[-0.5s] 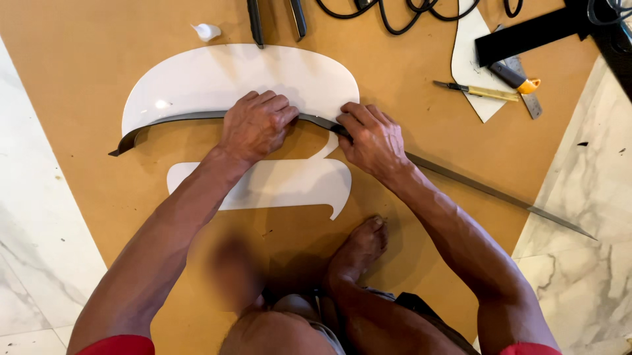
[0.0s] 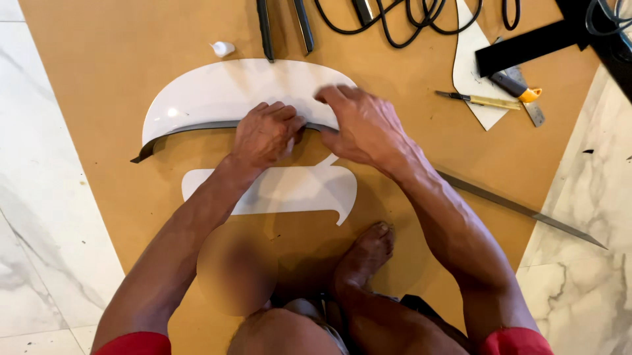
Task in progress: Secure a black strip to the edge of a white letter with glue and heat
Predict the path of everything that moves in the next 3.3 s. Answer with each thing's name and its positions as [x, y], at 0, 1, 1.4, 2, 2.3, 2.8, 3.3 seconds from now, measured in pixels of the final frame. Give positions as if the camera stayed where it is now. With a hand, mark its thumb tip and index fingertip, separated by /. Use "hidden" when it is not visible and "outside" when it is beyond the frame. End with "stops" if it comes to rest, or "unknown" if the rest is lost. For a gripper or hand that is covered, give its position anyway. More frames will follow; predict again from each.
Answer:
right hand: [325, 127]/[319, 96] [340, 137]/[342, 132] stops

